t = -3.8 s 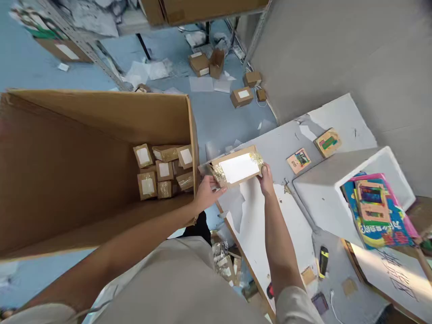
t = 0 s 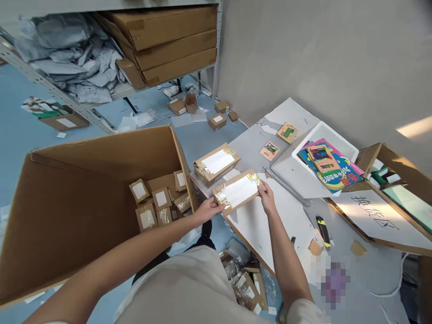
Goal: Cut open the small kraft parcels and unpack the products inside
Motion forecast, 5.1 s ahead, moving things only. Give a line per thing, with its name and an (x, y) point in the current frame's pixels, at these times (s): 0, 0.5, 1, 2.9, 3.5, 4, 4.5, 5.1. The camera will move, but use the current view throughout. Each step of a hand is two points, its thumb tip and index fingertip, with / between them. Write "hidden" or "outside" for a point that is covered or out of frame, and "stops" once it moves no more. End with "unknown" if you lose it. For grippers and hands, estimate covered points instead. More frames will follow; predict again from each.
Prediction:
narrow kraft parcel with white label: (238, 191) (237, 179) (241, 184) stops
kraft parcel with several white labels: (182, 203) (182, 203) (182, 203) (175, 198) (115, 192) (50, 230) (172, 235) (248, 269)
left hand: (227, 206)/(223, 203) (229, 199)/(220, 185) (170, 213)/(177, 198) (169, 199)/(168, 201) (88, 202)/(104, 203) unknown
right hand: (258, 186)/(257, 181) (255, 173)/(255, 169) (190, 188)/(197, 175) (181, 198)/(184, 196) (91, 214)/(91, 198) (97, 199)/(113, 181) (215, 237)/(214, 209) (283, 299)/(285, 275)

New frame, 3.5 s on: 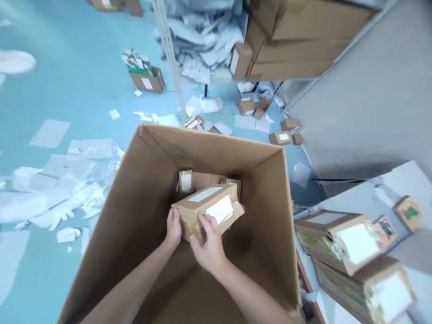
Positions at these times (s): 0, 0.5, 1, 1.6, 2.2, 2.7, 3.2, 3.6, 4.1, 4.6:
kraft parcel with several white labels: (208, 210) (244, 304) outside outside outside outside outside outside outside outside
right hand: (190, 241)/(194, 217) outside/(312, 273) outside outside outside outside unknown

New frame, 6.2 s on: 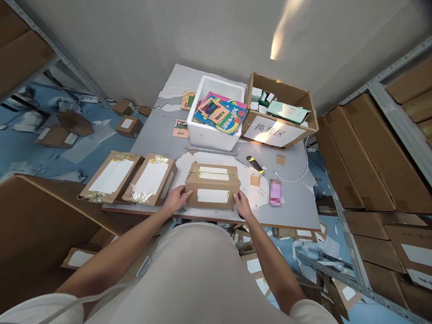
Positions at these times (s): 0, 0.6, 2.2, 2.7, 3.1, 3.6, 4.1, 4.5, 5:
kraft parcel with several white labels: (213, 186) (213, 187) (214, 179) stops
red and black utility knife: (237, 195) (237, 195) hidden (191, 169) (192, 169) (240, 178) (255, 184) (238, 178) (225, 173)
left hand: (192, 191)/(190, 191) (189, 202)/(190, 192) (202, 196)/(202, 186) (201, 193)/(205, 185) (200, 191)/(205, 185) (200, 191)/(205, 184) (210, 197)/(210, 180) (216, 197)/(216, 167) (218, 198)/(216, 168)

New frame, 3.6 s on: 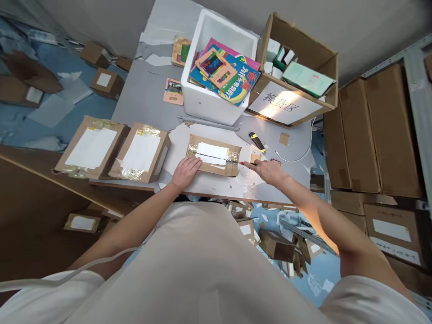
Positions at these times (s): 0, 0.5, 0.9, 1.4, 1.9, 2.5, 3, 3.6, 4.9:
red and black utility knife: (252, 165) (255, 169) (244, 163) (241, 163) (241, 165) (239, 180) (233, 179) (236, 163) (253, 171)
left hand: (198, 170)/(203, 162) (210, 177)/(210, 158) (215, 176)/(216, 144) (218, 178)/(216, 145) (219, 177)/(216, 145) (219, 177)/(216, 144) (225, 166)/(209, 141) (201, 169)/(197, 156) (190, 162)/(185, 142)
right hand: (259, 168)/(242, 162) (261, 179)/(262, 163) (246, 176)/(246, 158) (243, 177)/(245, 157) (241, 182)/(244, 162) (244, 194)/(241, 177) (233, 178)/(234, 174) (235, 165)/(235, 161) (249, 170)/(254, 162)

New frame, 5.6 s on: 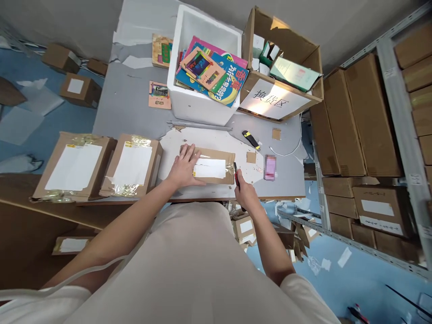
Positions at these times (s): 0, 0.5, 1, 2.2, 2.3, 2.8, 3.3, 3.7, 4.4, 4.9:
kraft parcel with several white labels: (209, 167) (208, 164) (208, 165) (204, 175) (206, 174) (205, 172) (207, 174) (209, 159) stops
red and black utility knife: (237, 177) (237, 176) (240, 194) (238, 171) (238, 171) (234, 187) (243, 172) (239, 161) (205, 159) (230, 158)
left hand: (205, 184)/(201, 152) (207, 183)/(200, 150) (207, 183)/(200, 150) (180, 176)/(179, 174) (181, 177)/(180, 173) (187, 193)/(180, 178) (186, 182)/(181, 172) (189, 168)/(181, 164) (196, 176)/(199, 169) (195, 175)/(199, 169)
right hand: (239, 187)/(240, 169) (242, 187)/(238, 168) (243, 203)/(240, 184) (232, 174)/(234, 173) (232, 175)/(233, 172) (226, 194)/(229, 188) (234, 175)/(237, 176) (231, 166)/(236, 165) (212, 162)/(196, 156) (239, 164)/(226, 159)

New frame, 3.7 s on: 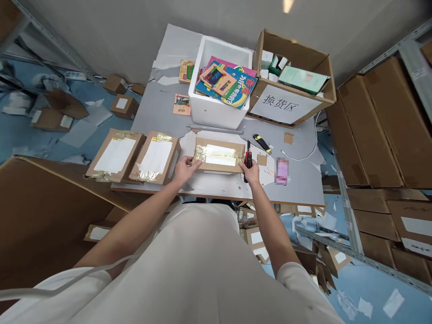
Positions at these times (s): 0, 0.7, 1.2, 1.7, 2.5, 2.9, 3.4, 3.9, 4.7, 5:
red and black utility knife: (248, 159) (215, 155) (239, 156) (262, 161) (244, 161) (248, 172) (249, 175) (260, 184) (241, 155) (244, 177)
left hand: (201, 162)/(194, 160) (206, 170)/(210, 165) (206, 170)/(209, 165) (209, 171)/(212, 161) (217, 173)/(215, 143) (217, 173)/(216, 144) (220, 173)/(217, 144) (219, 170)/(217, 145) (202, 175)/(199, 175) (206, 156)/(202, 148)
right hand: (239, 163)/(244, 164) (221, 158)/(207, 152) (247, 161)/(235, 157) (267, 171)/(263, 156) (251, 176)/(248, 160) (251, 178)/(248, 164) (251, 184)/(250, 169) (254, 192)/(260, 179) (239, 155)/(240, 154) (241, 174)/(240, 175)

